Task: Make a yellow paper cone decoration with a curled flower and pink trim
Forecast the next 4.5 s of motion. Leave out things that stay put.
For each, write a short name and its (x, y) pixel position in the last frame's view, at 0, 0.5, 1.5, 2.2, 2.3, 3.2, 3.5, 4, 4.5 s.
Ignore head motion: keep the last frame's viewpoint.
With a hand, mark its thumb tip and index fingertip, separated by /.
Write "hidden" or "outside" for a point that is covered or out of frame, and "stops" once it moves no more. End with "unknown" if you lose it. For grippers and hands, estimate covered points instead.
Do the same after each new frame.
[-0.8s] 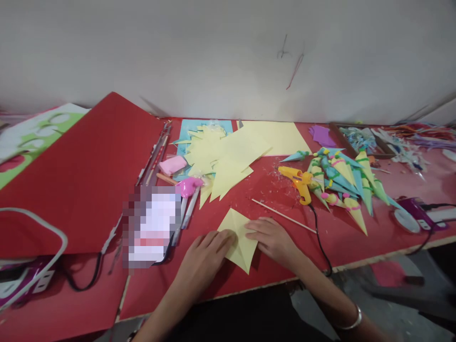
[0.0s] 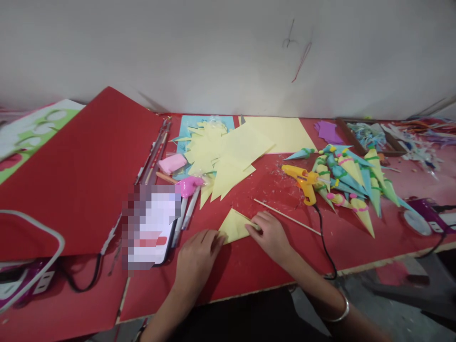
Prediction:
left hand: (221, 235)/(217, 242) (216, 232)/(215, 239) (200, 239)/(225, 228) (206, 240)/(223, 227) (206, 240)/(223, 227) (203, 240)/(224, 225) (225, 230)/(226, 206) (218, 239)/(218, 217) (216, 232)/(226, 219)
right hand: (248, 223)/(255, 234) (248, 220)/(252, 231) (247, 218)/(250, 228) (227, 252)/(219, 245) (227, 252)/(219, 244) (284, 232)/(269, 225) (245, 233)/(243, 210) (251, 227)/(242, 213) (250, 231)/(245, 231)

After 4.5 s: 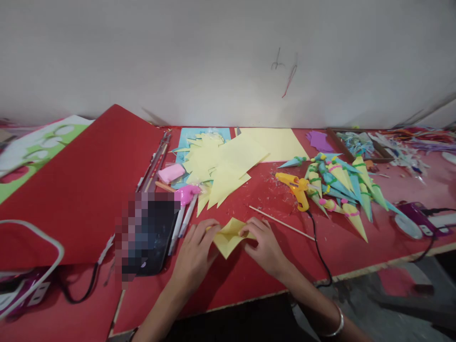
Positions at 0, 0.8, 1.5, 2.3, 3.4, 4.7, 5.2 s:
folded yellow paper square: (230, 237) (230, 233) (226, 198) (225, 201) (228, 212) (220, 210) (220, 210)
left hand: (212, 240)/(223, 227) (214, 244)/(214, 248) (220, 201)/(221, 204) (227, 209)/(229, 204) (231, 217)/(230, 215) (226, 211)/(228, 211) (229, 212)/(228, 212)
right hand: (246, 239)/(241, 239) (252, 230)/(246, 231) (243, 200)/(246, 192) (232, 210)/(233, 215) (226, 221)/(221, 216) (237, 202)/(235, 217) (238, 201)/(234, 217)

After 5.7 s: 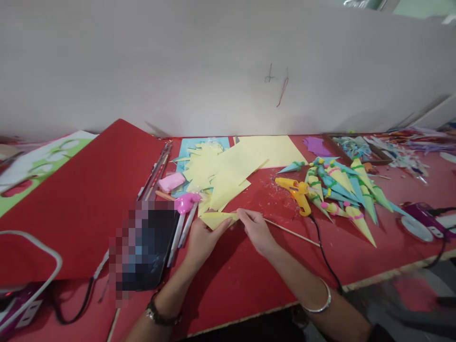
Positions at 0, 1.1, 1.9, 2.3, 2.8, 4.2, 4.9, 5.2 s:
folded yellow paper square: (217, 219) (224, 212) (223, 218) (228, 224) (222, 228) (218, 230) (223, 219) (229, 232)
left hand: (229, 219)/(228, 221) (231, 222)/(226, 236) (223, 223)/(220, 239) (223, 224)/(216, 244) (215, 219)/(212, 233) (230, 230)/(227, 225) (218, 223)/(217, 219) (220, 223)/(221, 228)
right hand: (237, 209)/(231, 223) (241, 208)/(236, 221) (225, 220)/(227, 229) (227, 221)/(234, 236) (235, 213)/(230, 202) (228, 228)/(228, 234) (234, 218)/(234, 225) (230, 224)/(233, 237)

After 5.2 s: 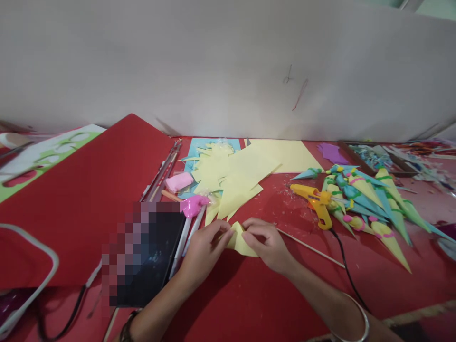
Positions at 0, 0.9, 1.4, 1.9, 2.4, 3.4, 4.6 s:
folded yellow paper square: (242, 241) (241, 241) (244, 253) (250, 250) (248, 246) (230, 245) (232, 233)
left hand: (231, 230)/(232, 236) (233, 234)/(232, 241) (238, 243)/(242, 235) (241, 237)/(244, 240) (240, 235)/(240, 236) (230, 224)/(226, 238) (237, 235)/(233, 239)
right hand: (243, 233)/(246, 248) (241, 234)/(245, 232) (238, 244)/(251, 249) (246, 227)/(259, 241) (253, 225)/(267, 242) (241, 241)/(239, 248) (246, 228)/(246, 245)

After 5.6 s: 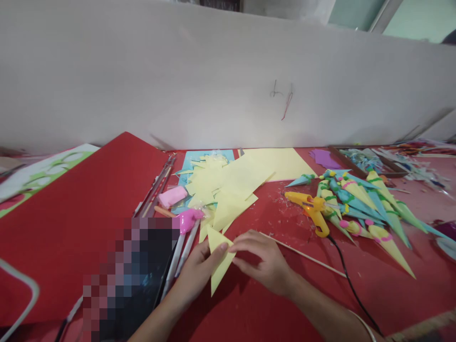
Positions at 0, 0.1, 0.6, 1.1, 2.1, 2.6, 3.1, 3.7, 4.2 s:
folded yellow paper square: (219, 256) (220, 256) (221, 250) (226, 244) (227, 239) (227, 246) (233, 262) (243, 240) (249, 245)
left hand: (233, 244)/(230, 257) (232, 243)/(230, 256) (231, 244)/(227, 263) (230, 254)/(232, 269) (230, 243)/(230, 271) (232, 247)/(231, 245) (226, 255)/(221, 265) (234, 239)/(234, 250) (248, 243)/(242, 263)
right hand: (235, 261)/(228, 257) (233, 262)/(228, 257) (237, 257)/(230, 257) (239, 246)/(240, 251) (237, 245)/(237, 257) (235, 245)/(233, 257) (232, 250)/(235, 258) (240, 233)/(251, 252) (250, 226)/(259, 245)

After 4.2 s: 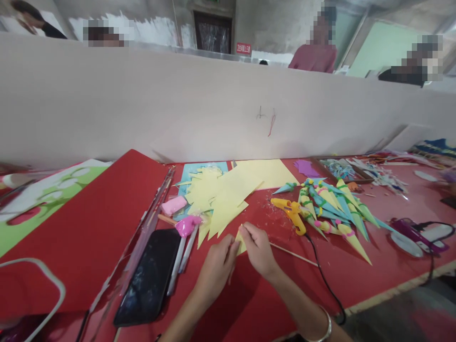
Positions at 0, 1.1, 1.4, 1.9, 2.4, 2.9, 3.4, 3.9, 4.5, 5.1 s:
folded yellow paper square: (240, 243) (236, 256) (232, 249) (231, 244) (213, 235) stops
folded yellow paper square: (223, 214) (223, 216) (222, 213) (223, 214) (240, 207) (241, 281) (239, 281) (235, 267) stops
left hand: (239, 242)/(235, 258) (232, 255)/(222, 272) (224, 247)/(220, 256) (232, 250)/(223, 236) (216, 240)/(208, 230) (231, 274)/(249, 276) (221, 287)/(234, 286) (218, 281)/(219, 289) (217, 273)/(214, 283) (212, 275)/(225, 266)
right hand: (241, 227)/(248, 242) (230, 224)/(224, 210) (230, 219)/(228, 204) (229, 220)/(228, 208) (256, 216)/(252, 216) (253, 271)/(240, 261) (256, 286)/(244, 283) (251, 267)/(254, 279) (250, 260)/(253, 269) (251, 260)/(252, 267)

